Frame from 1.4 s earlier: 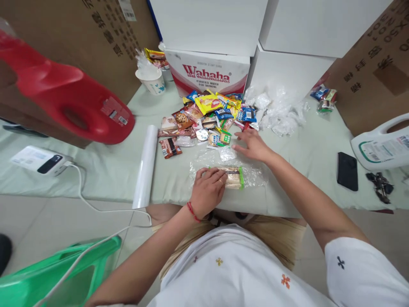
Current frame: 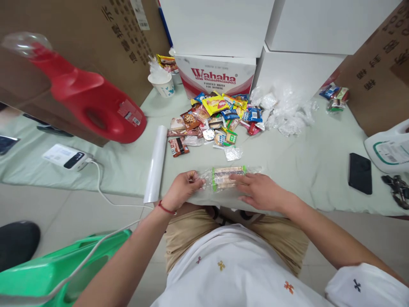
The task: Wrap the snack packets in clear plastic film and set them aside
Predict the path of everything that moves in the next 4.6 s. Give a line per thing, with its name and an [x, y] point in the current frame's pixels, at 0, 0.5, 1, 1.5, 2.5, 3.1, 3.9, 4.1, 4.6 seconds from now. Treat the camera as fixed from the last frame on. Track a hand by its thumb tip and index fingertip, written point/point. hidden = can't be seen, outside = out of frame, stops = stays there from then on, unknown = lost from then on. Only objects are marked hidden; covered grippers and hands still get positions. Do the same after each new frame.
green-edged cracker packet: [229, 178] [228, 176] [236, 175] [237, 177] [234, 176] [262, 173] [327, 127] [328, 126] [333, 112]
clear plastic film sheet: [229, 179] [240, 178] [244, 179] [238, 176] [235, 177] [262, 173] [327, 127] [328, 126] [333, 112]
left hand: [206, 180]/[197, 185] [219, 173]/[218, 176] [229, 175]/[232, 173] [233, 180]/[235, 171] [230, 193]/[239, 176] [266, 170]/[266, 167] [229, 168]/[226, 163] [228, 171]/[226, 164] [227, 172]/[228, 171]
right hand: [240, 194]/[238, 192] [227, 182]/[218, 175] [265, 188]/[254, 177] [237, 172]/[238, 172] [239, 189]/[230, 169] [275, 180]/[278, 163] [333, 127]/[330, 132] [334, 129]/[336, 133] [331, 121]/[332, 116]

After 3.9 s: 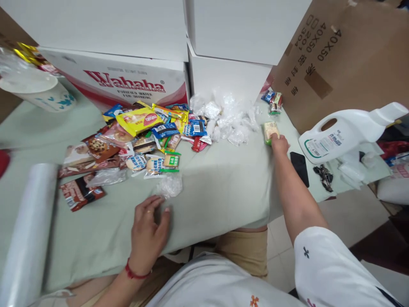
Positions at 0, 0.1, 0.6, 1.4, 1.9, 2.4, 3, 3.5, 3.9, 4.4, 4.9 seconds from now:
green-edged cracker packet: [271, 132] [272, 131] [274, 118] [270, 110] stops
clear plastic film sheet: [271, 132] [272, 131] [274, 118] [270, 110] stops
clear plastic film sheet: hidden hidden hidden [233, 135] [193, 202] [193, 206] [203, 216] [208, 225] [201, 210] [197, 217] [201, 219]
left hand: [170, 207]/[167, 199] [170, 210]/[166, 201] [168, 213]/[171, 209] [158, 219]/[164, 214] [183, 203]/[188, 205] [176, 210]/[181, 214] [170, 230]/[169, 233] [188, 224]/[187, 225] [193, 228]/[188, 230] [182, 213]/[179, 219] [189, 227]/[185, 228]
right hand: [275, 132]/[274, 136] [277, 133]/[279, 136] [273, 126]/[274, 121] [234, 119]/[231, 116] [189, 202]/[193, 202] [197, 216]/[198, 212] [219, 209]/[223, 211] [220, 215]/[223, 216] [201, 226]/[206, 217] [212, 226]/[214, 220] [214, 225]/[214, 223]

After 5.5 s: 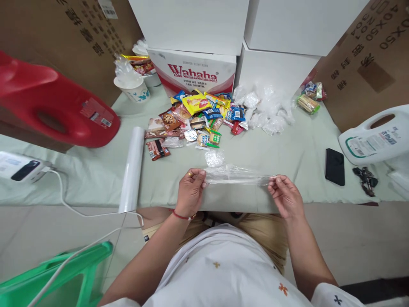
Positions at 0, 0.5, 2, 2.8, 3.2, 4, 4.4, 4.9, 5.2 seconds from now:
clear plastic film sheet: [236, 177] [228, 183] [245, 189] [249, 186] stops
white paper cup with blue pattern: [134, 90] [134, 90] [134, 90] [84, 71] [87, 67] [252, 74] [277, 58] [321, 100] [318, 137]
crumpled wad of clear plastic: [127, 74] [127, 74] [127, 74] [96, 68] [109, 73] [250, 94] [269, 95] [298, 97] [298, 97]
left hand: [208, 171]/[201, 174] [214, 178]/[207, 179] [214, 184]/[217, 177] [225, 187]/[230, 176] [224, 187]/[229, 177] [224, 184]/[228, 174] stops
right hand: [276, 179]/[274, 180] [243, 172]/[240, 169] [269, 164]/[274, 171] [135, 99]/[128, 94] [130, 102]/[129, 100] [264, 90]/[275, 94] [280, 86]/[290, 90] [328, 118]/[334, 127] [338, 135]/[334, 138]

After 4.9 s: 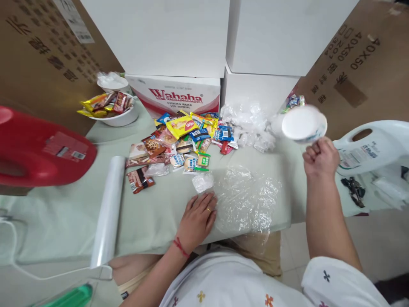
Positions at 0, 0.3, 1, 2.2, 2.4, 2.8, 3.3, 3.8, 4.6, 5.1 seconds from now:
white paper cup with blue pattern: [304, 125] [306, 155] hidden hidden hidden hidden hidden hidden hidden hidden
crumpled wad of clear plastic: [279, 125] [279, 125] [279, 125] [279, 125] [279, 125] [279, 125] [279, 125] [279, 125] [277, 126] [285, 138]
white plastic bowl: [117, 114] [117, 114] [117, 114] [139, 136] [167, 111] [305, 127] [299, 120] [303, 123] [312, 128] [298, 114]
bunch of assorted snack packets: [107, 104] [107, 104] [107, 104] [179, 140] [182, 139] stops
right hand: [313, 139]/[320, 147] [325, 151]/[322, 154] [161, 141]/[164, 144] [169, 142]/[172, 143] [194, 127]/[207, 126] [319, 143]/[318, 140] [295, 130]/[294, 129] unknown

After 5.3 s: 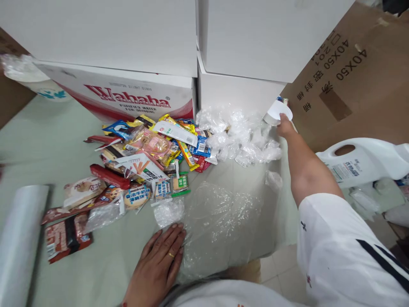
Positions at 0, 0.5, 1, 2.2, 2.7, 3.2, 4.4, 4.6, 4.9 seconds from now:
yellow and red snack sticks: hidden hidden hidden [155, 149] [96, 160] [66, 137] [220, 244] [233, 231] [233, 223]
left hand: [180, 250]/[188, 232] [178, 251]/[188, 233] [173, 261]/[181, 242] [174, 262]/[181, 243] [173, 263]/[180, 243] [174, 262]/[182, 242] [182, 270]/[196, 252] [199, 236]/[208, 218] [196, 236]/[202, 214]
right hand: [280, 127]/[282, 115] [249, 170]/[244, 168] [192, 164]/[198, 159] [157, 158]/[164, 144] [109, 172]/[124, 160] [84, 143]/[99, 134] [232, 261]/[231, 254] [245, 245]/[244, 237] [245, 235]/[243, 226]

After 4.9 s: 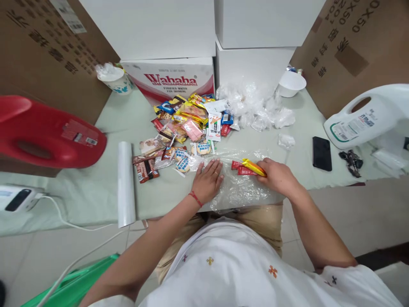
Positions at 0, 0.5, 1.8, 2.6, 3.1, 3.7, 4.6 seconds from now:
yellow and red snack sticks: [249, 168] [234, 172] [230, 172] [226, 169] [229, 168] [230, 173] [233, 168]
right hand: [259, 175]/[257, 171] [243, 174]/[239, 166] [233, 178]/[231, 169] [231, 174]/[233, 170] [234, 174]/[236, 170] [236, 179]/[234, 168] [144, 102]/[158, 106]

